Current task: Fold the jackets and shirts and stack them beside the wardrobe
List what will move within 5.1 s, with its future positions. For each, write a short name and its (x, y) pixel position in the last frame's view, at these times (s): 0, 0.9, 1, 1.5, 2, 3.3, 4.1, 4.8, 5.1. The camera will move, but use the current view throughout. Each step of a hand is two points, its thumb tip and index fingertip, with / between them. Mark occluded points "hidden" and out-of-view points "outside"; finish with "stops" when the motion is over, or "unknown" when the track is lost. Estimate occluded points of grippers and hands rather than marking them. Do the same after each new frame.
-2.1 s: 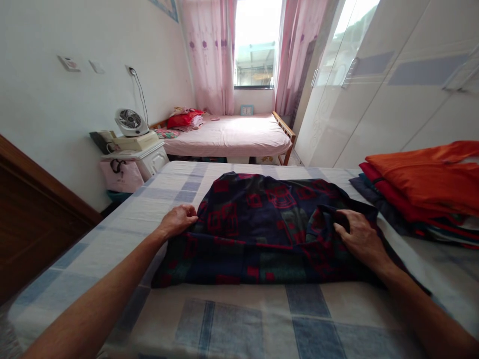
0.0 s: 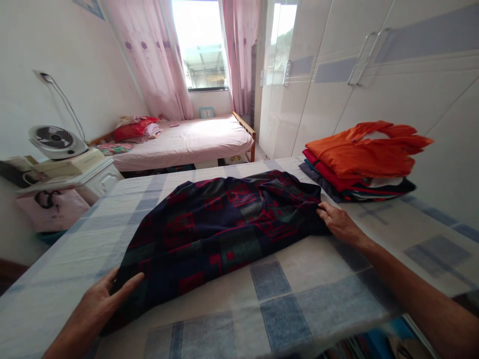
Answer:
dark navy shirt with red and green pattern: (219, 229) (220, 229) (219, 230) (216, 227) (229, 225) (238, 227) (229, 227) stops
left hand: (135, 267)/(133, 266) (167, 277)/(174, 252) (182, 276)/(189, 249) (196, 282)/(203, 252) (208, 239)/(211, 230) (264, 197)/(255, 192) (189, 263)/(182, 246) (186, 230)/(180, 226) (195, 244)/(187, 226)
right hand: (318, 208)/(316, 210) (307, 207)/(299, 199) (280, 212)/(271, 204) (255, 201)/(251, 199) (309, 215)/(309, 221) (309, 216)/(308, 221) (313, 220)/(308, 214) stops

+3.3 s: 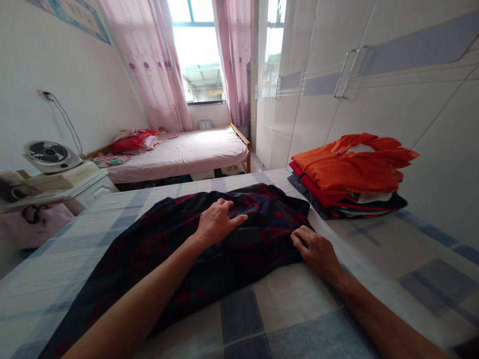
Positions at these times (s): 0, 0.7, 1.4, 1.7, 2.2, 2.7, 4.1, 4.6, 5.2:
dark navy shirt with red and green pattern: (213, 249) (200, 251) (201, 253) (198, 255) (195, 256) (195, 253) (192, 255) (191, 255) (198, 250)
left hand: (242, 216)/(234, 209) (146, 298)/(143, 275) (146, 258)/(147, 250) (149, 277)/(154, 251) (140, 281)/(141, 281) (158, 287)/(151, 267) (236, 323)/(238, 271) (227, 318)/(230, 274) (143, 284)/(149, 267)
right hand: (292, 235)/(292, 241) (296, 241)/(291, 233) (294, 241)/(287, 233) (294, 239)/(288, 237) (296, 240)/(290, 238) (294, 243)/(288, 241) (239, 229)/(243, 231) (245, 220)/(241, 213) (276, 256)/(268, 246)

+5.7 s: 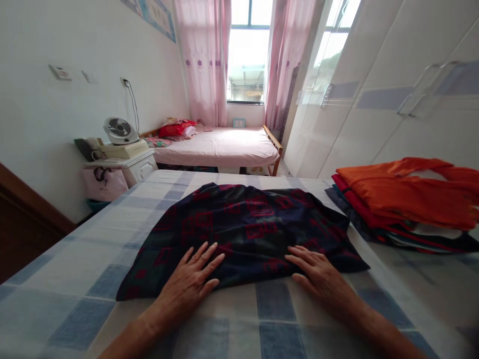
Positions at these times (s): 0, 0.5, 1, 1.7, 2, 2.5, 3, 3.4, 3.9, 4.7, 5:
dark navy shirt with red and green pattern: (243, 234) (240, 237) (242, 230) (247, 247) (251, 247) (253, 242) (243, 244) (235, 244) (234, 239) (236, 242) (236, 243)
left hand: (219, 281)/(228, 258) (198, 184)/(197, 185) (201, 185)/(206, 183) (216, 200)/(217, 199) (227, 204)/(228, 206) (238, 154)/(241, 146) (189, 213)/(203, 205) (182, 200)/(190, 199) (170, 195)/(170, 202) (176, 209)/(174, 215) (178, 205)/(177, 206)
right hand: (297, 272)/(287, 258) (299, 190)/(294, 186) (298, 182)/(296, 182) (311, 209)/(303, 203) (309, 214)/(302, 207) (307, 213)/(303, 203) (303, 209)/(300, 197) (253, 203)/(245, 203) (266, 183)/(265, 179) (275, 195)/(275, 193) (276, 196)/(275, 194)

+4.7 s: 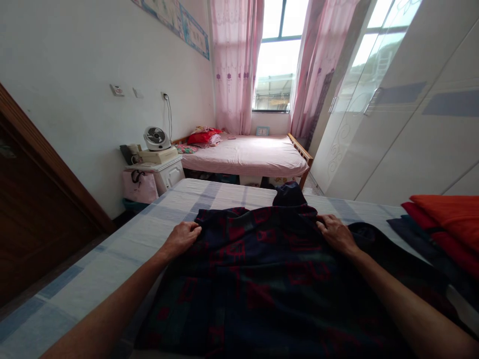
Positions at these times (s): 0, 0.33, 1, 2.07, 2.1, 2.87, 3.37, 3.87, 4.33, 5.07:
dark navy shirt with red and green pattern: (269, 279) (269, 280) (270, 280) (274, 281) (274, 281) (267, 264) (271, 267) (265, 267) (263, 269) (279, 292)
left hand: (203, 229)/(200, 235) (206, 224)/(203, 224) (203, 222)/(198, 217) (190, 212)/(187, 211) (187, 210)/(185, 211) (204, 207)/(200, 204) (198, 205)/(197, 206) (202, 206)/(202, 204) (210, 209)/(211, 208) (184, 275)/(197, 267)
right hand: (318, 220)/(315, 217) (318, 222)/(315, 219) (318, 222)/(315, 219) (313, 202)/(310, 203) (318, 198)/(313, 199) (315, 176)/(314, 179) (342, 205)/(341, 208) (330, 202)/(326, 201) (298, 201)/(295, 193) (388, 280)/(374, 262)

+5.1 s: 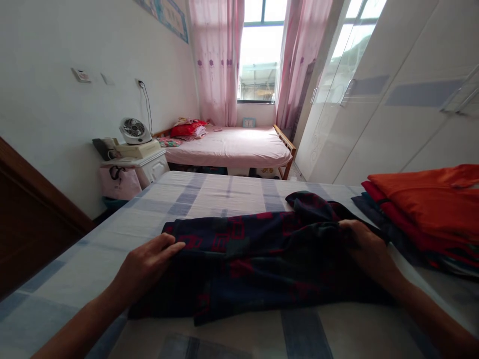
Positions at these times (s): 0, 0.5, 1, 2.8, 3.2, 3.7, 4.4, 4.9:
dark navy shirt with red and green pattern: (258, 261) (260, 263) (253, 262) (269, 263) (267, 262) (264, 257) (255, 257) (260, 257)
left hand: (171, 256)/(184, 249) (188, 230)/(196, 219) (180, 220)/(178, 220) (221, 212)/(233, 200) (226, 230)/(220, 212) (219, 247)/(214, 234) (212, 240)/(204, 223) (202, 235)/(196, 214)
right hand: (345, 243)/(336, 230) (306, 218)/(295, 207) (287, 205)/(284, 204) (343, 237)/(326, 231) (339, 209)/(331, 214) (325, 214)/(320, 217) (314, 208)/(310, 211) (312, 206)/(312, 213)

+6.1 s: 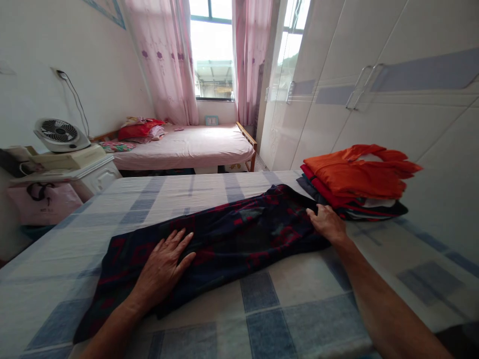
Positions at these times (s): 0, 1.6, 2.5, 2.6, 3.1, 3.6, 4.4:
dark navy shirt with red and green pattern: (221, 244) (156, 251) (184, 249) (197, 236) (213, 251) (216, 251) (218, 252)
left hand: (194, 253)/(193, 234) (165, 274)/(177, 276) (139, 247)/(143, 239) (144, 225)/(150, 219) (167, 235)/(160, 239) (168, 229)/(174, 215) (239, 202)/(229, 195)
right hand: (308, 208)/(314, 206) (144, 255)/(140, 234) (216, 212)/(216, 207) (230, 214)/(228, 205) (261, 250)/(255, 243) (268, 239)/(270, 230) (268, 240)/(262, 233)

